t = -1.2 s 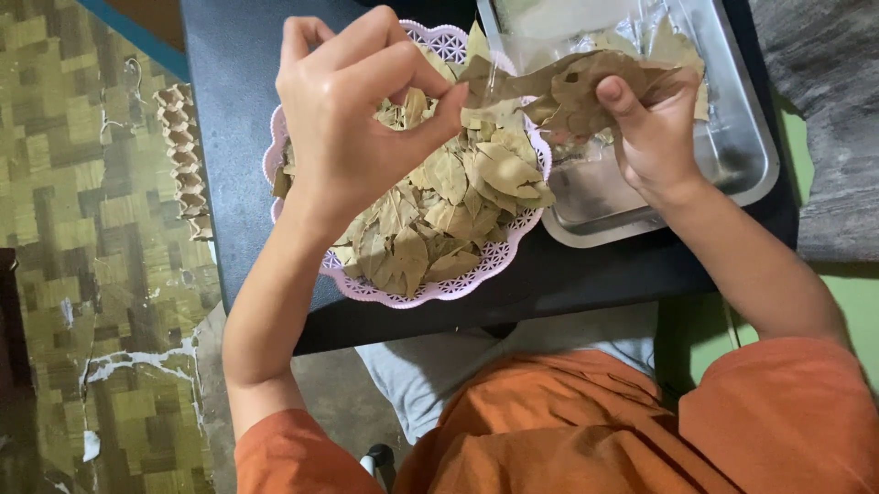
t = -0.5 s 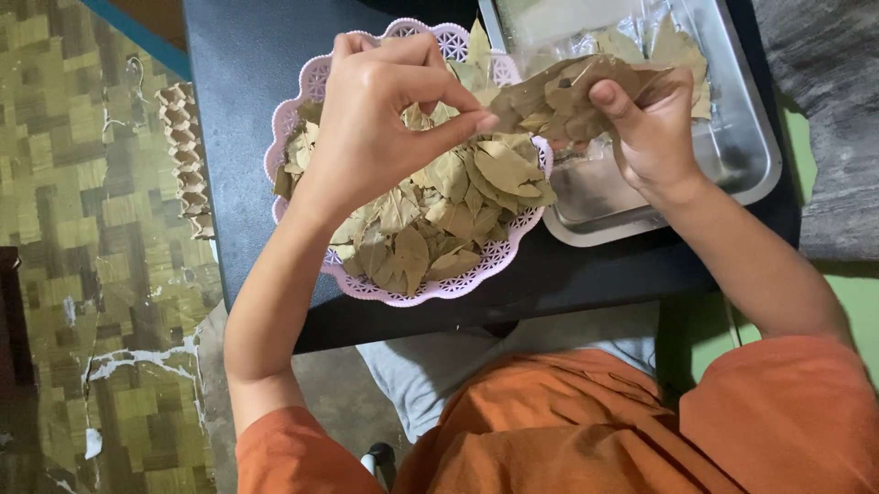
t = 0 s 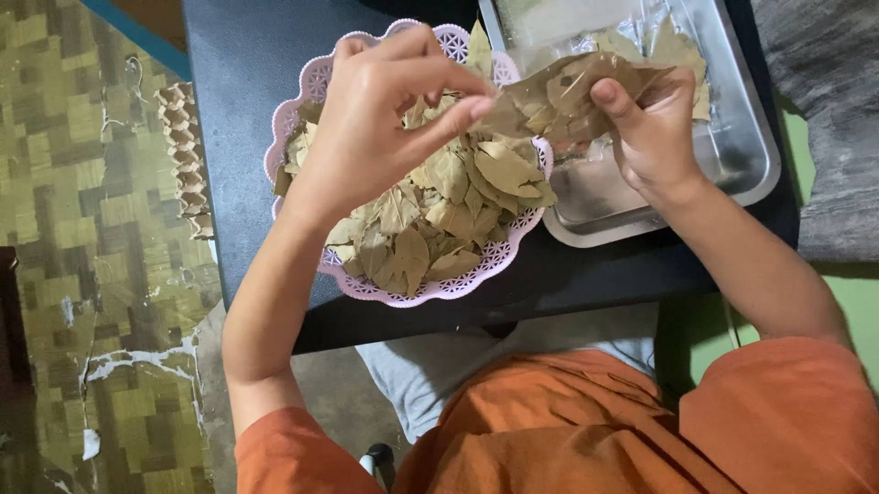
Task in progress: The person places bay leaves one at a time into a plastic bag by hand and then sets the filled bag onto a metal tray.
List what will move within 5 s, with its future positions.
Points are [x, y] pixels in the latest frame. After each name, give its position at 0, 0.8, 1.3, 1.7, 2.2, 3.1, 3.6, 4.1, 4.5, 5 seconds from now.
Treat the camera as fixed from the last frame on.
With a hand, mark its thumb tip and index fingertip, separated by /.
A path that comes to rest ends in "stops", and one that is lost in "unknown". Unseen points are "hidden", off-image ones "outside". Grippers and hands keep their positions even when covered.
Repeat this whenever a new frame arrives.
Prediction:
clear plastic bag of bay leaves: [577, 96] [586, 93] [592, 79] [593, 72] [593, 71] [594, 71] [594, 76] [586, 84] stops
large dried bay leaf: [504, 167] [504, 167] [504, 167] hidden hidden [448, 27] [459, 28] [507, 59] [501, 56] [489, 55]
left hand: [491, 107]/[487, 96] [503, 121]/[509, 96] [475, 75]/[455, 83] [507, 179]/[530, 155] [504, 189]/[527, 169] [398, 21]/[378, 30] [424, 37]/[408, 61] [473, 72]/[455, 88] [462, 63]/[445, 91] [459, 70]/[438, 94]
right hand: [596, 85]/[592, 87] [601, 80]/[600, 83] [613, 69]/[610, 62] [621, 64]/[606, 51] [620, 62]/[608, 53] [624, 56]/[606, 52] [620, 65]/[611, 55] [608, 76]/[600, 75] stops

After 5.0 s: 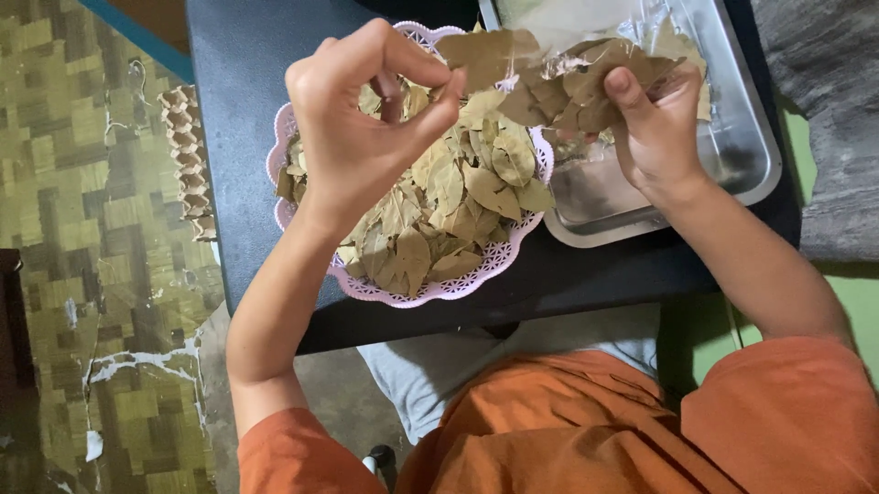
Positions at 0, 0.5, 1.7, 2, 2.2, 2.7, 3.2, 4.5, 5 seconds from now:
clear plastic bag of bay leaves: [588, 85] [582, 99] [575, 103] [575, 104] [575, 105] [581, 102] [532, 120] [689, 75] [692, 73]
large dried bay leaf: [488, 56] [510, 75] [538, 79] [544, 82] [545, 83] [550, 79] hidden hidden hidden
left hand: [458, 71]/[437, 95] [473, 81]/[451, 114] [503, 90]/[490, 96] [505, 91]/[491, 97] [505, 91]/[472, 33] [516, 120]/[503, 105] [473, 124]/[473, 133] [396, 125]/[368, 71] [179, 60]/[210, 53]
right hand: [610, 75]/[597, 76] [611, 91]/[602, 91] [601, 98]/[607, 111] [596, 99]/[597, 102] [597, 98]/[603, 107] [606, 94]/[616, 99] [653, 122]/[611, 26] [672, 77]/[672, 27] [679, 47]/[679, 12]

